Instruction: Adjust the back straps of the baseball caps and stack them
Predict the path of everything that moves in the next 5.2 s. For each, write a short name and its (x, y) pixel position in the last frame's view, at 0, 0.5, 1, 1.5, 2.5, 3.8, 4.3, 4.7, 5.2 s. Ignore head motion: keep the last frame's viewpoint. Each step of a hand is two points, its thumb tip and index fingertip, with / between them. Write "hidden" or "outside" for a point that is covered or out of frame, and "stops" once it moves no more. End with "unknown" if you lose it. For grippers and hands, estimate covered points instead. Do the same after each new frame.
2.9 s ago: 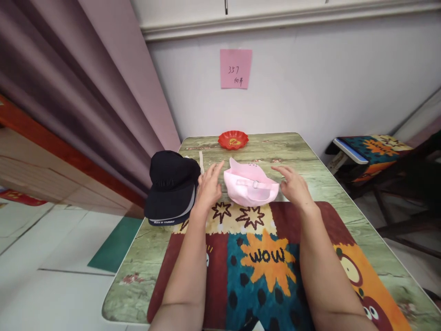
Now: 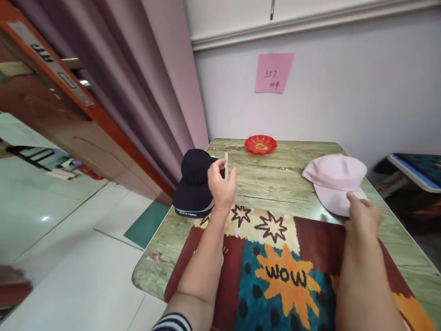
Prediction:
black baseball cap: (195, 180) (201, 178) (197, 175) (197, 159) (278, 182) (274, 193) (280, 195) (282, 196) (283, 197)
left hand: (235, 168)/(227, 163) (199, 171)/(192, 166) (185, 166)/(183, 159) (182, 165)/(177, 152) (250, 178)/(252, 175) (264, 192)/(259, 197) (265, 180)/(264, 179) (273, 182)/(273, 183) (281, 189)/(282, 182)

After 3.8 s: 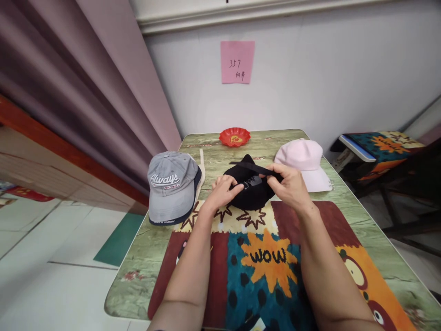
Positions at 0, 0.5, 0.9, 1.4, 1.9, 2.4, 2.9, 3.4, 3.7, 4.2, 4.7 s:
left hand: (241, 185)/(237, 191) (239, 174)/(238, 172) (245, 175)/(246, 175) (254, 180)/(254, 173) (246, 174)/(246, 169) (247, 173)/(245, 166) (250, 175)/(250, 167) (249, 176)/(251, 168) (250, 176)/(251, 168) (253, 180)/(254, 174) (250, 181)/(252, 174)
right hand: (270, 178)/(260, 177) (264, 171)/(263, 172) (264, 170)/(263, 169) (254, 172)/(258, 178) (286, 159)/(281, 151) (261, 166)/(256, 176) (257, 168)/(254, 178) (256, 169)/(254, 180) (256, 170)/(254, 182) (255, 172)/(259, 189) (248, 181)/(248, 163)

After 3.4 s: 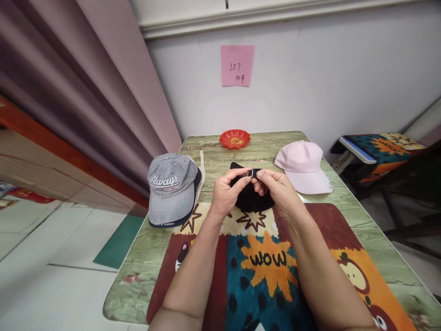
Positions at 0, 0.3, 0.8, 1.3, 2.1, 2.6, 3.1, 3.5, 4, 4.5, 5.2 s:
left hand: (249, 178)/(250, 170) (249, 178)/(251, 170) (252, 182)/(253, 176) (249, 183)/(252, 176) (245, 177)/(243, 182) (244, 176)/(240, 168) (244, 178)/(237, 176) (248, 180)/(241, 182) (236, 168)/(243, 173) (255, 187)/(249, 175) (256, 183)/(252, 176)
right hand: (255, 171)/(253, 182) (255, 172)/(254, 184) (254, 174)/(258, 191) (247, 183)/(247, 165) (247, 183)/(243, 173) (246, 184)/(243, 175) (268, 172)/(265, 165) (249, 184)/(240, 175) (251, 182)/(253, 185) (254, 171)/(259, 179) (261, 169)/(260, 177)

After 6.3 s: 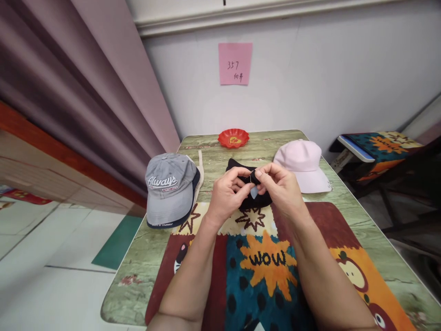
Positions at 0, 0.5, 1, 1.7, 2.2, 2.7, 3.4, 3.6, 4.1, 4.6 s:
left hand: (254, 186)/(251, 177) (253, 184)/(250, 176) (250, 184)/(252, 176) (256, 192)/(258, 185) (249, 183)/(246, 175) (249, 185)/(244, 176) (247, 176)/(243, 184) (248, 177)/(241, 185) (240, 177)/(236, 180) (229, 177)/(228, 180)
right hand: (254, 170)/(257, 179) (255, 172)/(260, 179) (252, 176)/(259, 182) (257, 188)/(260, 187) (248, 191)/(248, 173) (246, 183)/(245, 176) stops

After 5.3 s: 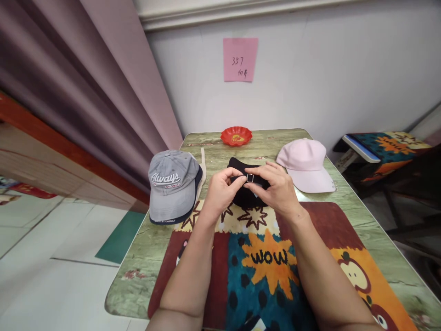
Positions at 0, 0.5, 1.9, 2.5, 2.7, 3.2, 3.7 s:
black baseball cap: (249, 185) (249, 184) (256, 187) (252, 177) (262, 174) (232, 151) (322, 131)
left hand: (247, 178)/(243, 180) (244, 180)/(243, 183) (220, 180)/(227, 160) (222, 161)/(220, 159) (241, 170)/(241, 163) (227, 161)/(222, 152) (241, 167)/(240, 169)
right hand: (247, 181)/(245, 173) (251, 181)/(243, 176) (286, 185)/(271, 169) (285, 156)/(280, 159) (288, 153)/(285, 159) (262, 166)/(260, 162) (334, 162)/(337, 159)

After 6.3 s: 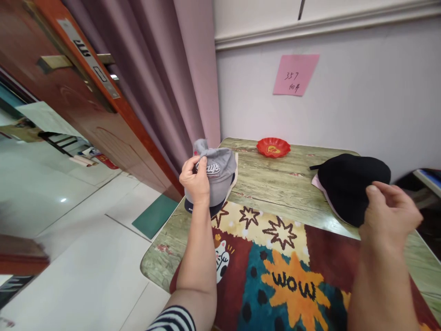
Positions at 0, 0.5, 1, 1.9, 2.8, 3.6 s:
gray "Always" baseball cap: (212, 173) (302, 194) (307, 214) (302, 212) (302, 182) (286, 198)
left hand: (204, 159)/(204, 159) (294, 187)/(290, 189) (281, 178)/(280, 196) (282, 178)/(277, 183) (278, 172)/(268, 169) (281, 184)/(277, 183)

